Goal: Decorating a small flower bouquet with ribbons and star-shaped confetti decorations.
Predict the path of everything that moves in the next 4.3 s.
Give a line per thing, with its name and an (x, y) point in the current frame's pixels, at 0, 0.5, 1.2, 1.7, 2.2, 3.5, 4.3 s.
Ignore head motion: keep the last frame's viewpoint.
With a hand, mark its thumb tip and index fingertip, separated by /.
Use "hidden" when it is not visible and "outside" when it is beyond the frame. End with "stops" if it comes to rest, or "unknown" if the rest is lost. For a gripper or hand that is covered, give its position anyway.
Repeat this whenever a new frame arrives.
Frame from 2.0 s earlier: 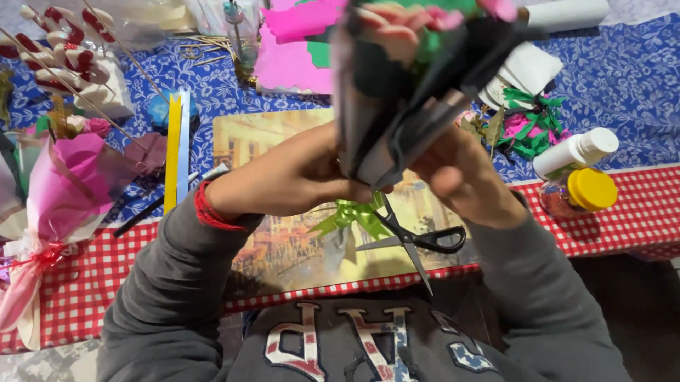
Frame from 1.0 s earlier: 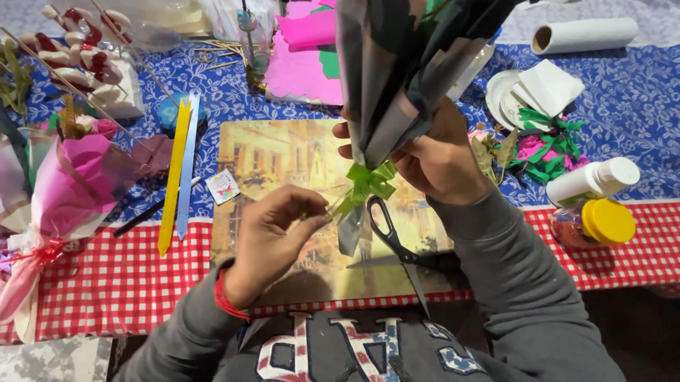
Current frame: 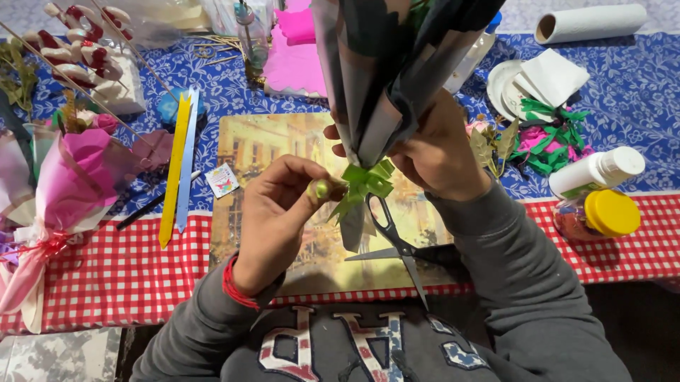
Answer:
black-wrapped bouquet with green bow: (380, 85) (374, 86) (373, 79) (359, 93) (341, 102) (312, 120) (305, 146)
left hand: (322, 186)/(321, 178) (325, 212)/(329, 204) (369, 354)/(366, 332) (326, 207)/(325, 193) (336, 214)/(315, 150) (319, 219)/(324, 203) (313, 220)/(324, 201)
right hand: (374, 126)/(350, 90) (366, 130)/(343, 97) (365, 119)/(345, 90) (354, 137)/(333, 111) (350, 163)/(332, 139) (311, 208)/(287, 203) (309, 157)/(282, 147)

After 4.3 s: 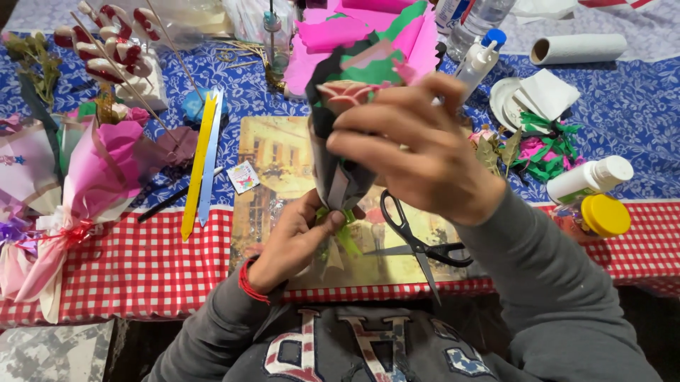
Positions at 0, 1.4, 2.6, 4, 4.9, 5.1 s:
black-wrapped bouquet with green bow: (345, 143) (357, 172) (324, 216) (318, 236) (300, 188) (299, 186)
left hand: (341, 215)/(351, 199) (330, 232)/(336, 217) (261, 255)/(272, 220) (267, 275)/(283, 238) (289, 227)/(263, 203) (286, 233)/(257, 204)
right hand: (358, 151)/(341, 139) (387, 262)/(368, 179) (389, 177)/(388, 157) (331, 190)/(315, 178) (437, 186)/(430, 183) (457, 197)/(449, 194)

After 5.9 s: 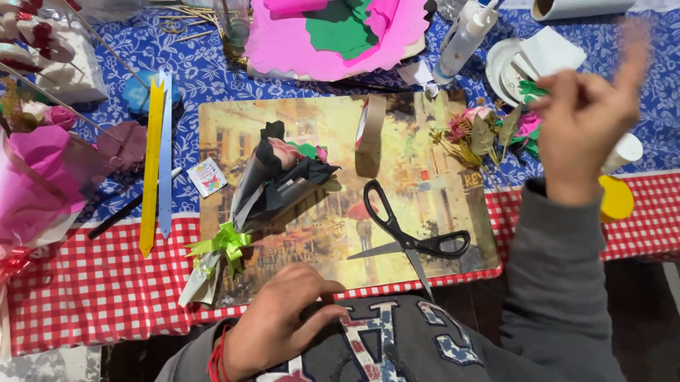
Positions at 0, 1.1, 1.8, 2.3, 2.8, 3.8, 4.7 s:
clear confetti jar with yellow lid: (613, 199) (589, 203) (381, 245) (549, 212) (551, 207) stops
white plastic bottle: (618, 155) (618, 155) (618, 155) (618, 155) (574, 162) (350, 265) (356, 248)
white bottle cap: (629, 149) (629, 149) (629, 149) (629, 149) (611, 145) hidden (420, 162)
left hand: (341, 316)/(339, 293) (341, 315)/(339, 298) (385, 290)/(357, 214) (367, 280)/(354, 225) (368, 298)/(366, 276) (369, 280)/(366, 235) (321, 212)/(355, 211)
right hand: (558, 73)/(599, 42) (574, 200)/(661, 170) (387, 272)/(385, 198) (529, 208)/(567, 181) (573, 143)/(617, 126) (396, 172)/(402, 159) (343, 260)/(353, 223)

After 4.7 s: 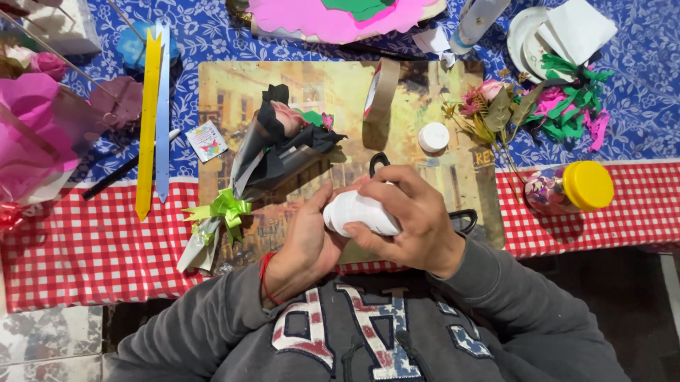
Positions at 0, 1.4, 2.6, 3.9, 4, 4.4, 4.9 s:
white plastic bottle: (367, 213) (405, 183) (419, 163) (414, 97) stops
handful of star confetti: hidden (337, 189) (345, 203) (324, 185) stops
left hand: (326, 181)/(362, 182) (320, 158)/(358, 160) (324, 166)/(366, 168) (296, 150)/(345, 148) (297, 150)/(345, 150) (294, 147)/(350, 147) (292, 148)/(348, 149)
right hand: (348, 229)/(361, 191) (397, 209)/(404, 157) (412, 186)/(426, 132) (393, 279)/(386, 271) (379, 272)/(367, 259) (378, 280)/(357, 265) (375, 284)/(363, 268)

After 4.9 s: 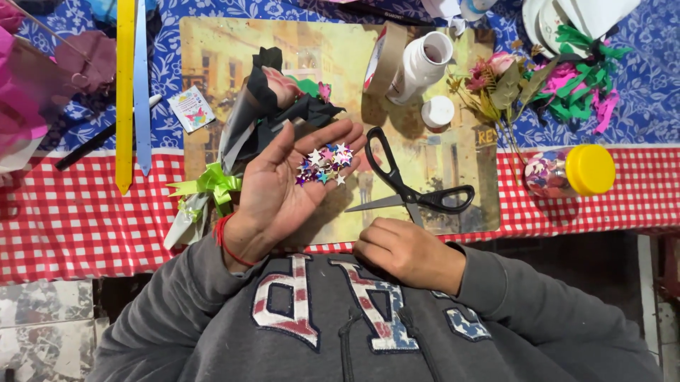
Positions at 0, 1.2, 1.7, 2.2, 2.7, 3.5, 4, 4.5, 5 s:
black-handled scissors: (408, 197) (408, 197) (408, 197) (408, 197) (422, 183) (429, 171) stops
handful of star confetti: (324, 164) (314, 165) (323, 166) (315, 162) (317, 165) (315, 183) (322, 179) (318, 166) (319, 174)
left hand: (287, 121)/(347, 124) (286, 125)/(341, 122) (291, 126)/(345, 129) (280, 124)/(335, 125) (283, 126)/(338, 127) (292, 130)/(345, 140) (296, 133)/(347, 145) (279, 120)/(343, 130) (288, 125)/(351, 134)
right hand: (369, 264)/(358, 248) (345, 176)/(327, 167) (373, 114)/(368, 109) (381, 129)/(369, 113) (408, 156)/(399, 141) (332, 178)/(318, 166) (344, 166)/(333, 156) (393, 134)/(390, 134) (348, 160)/(344, 146)

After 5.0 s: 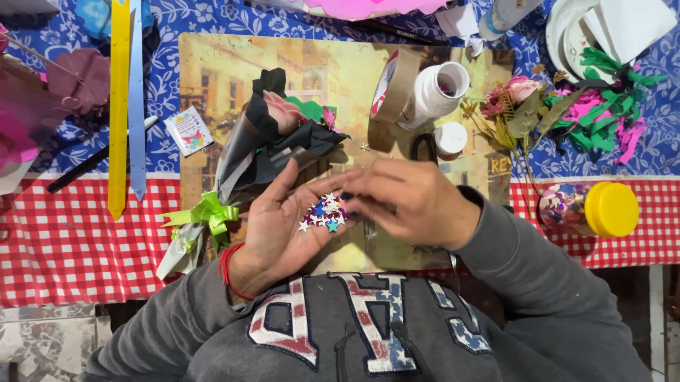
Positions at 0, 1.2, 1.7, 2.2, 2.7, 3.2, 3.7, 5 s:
right hand: (355, 200)/(352, 187) (357, 203)/(352, 186) (384, 162)/(380, 156) (394, 166)/(393, 158) (384, 163)/(389, 161) (379, 146)/(376, 134) (385, 150)/(392, 146) (382, 253)/(374, 248)

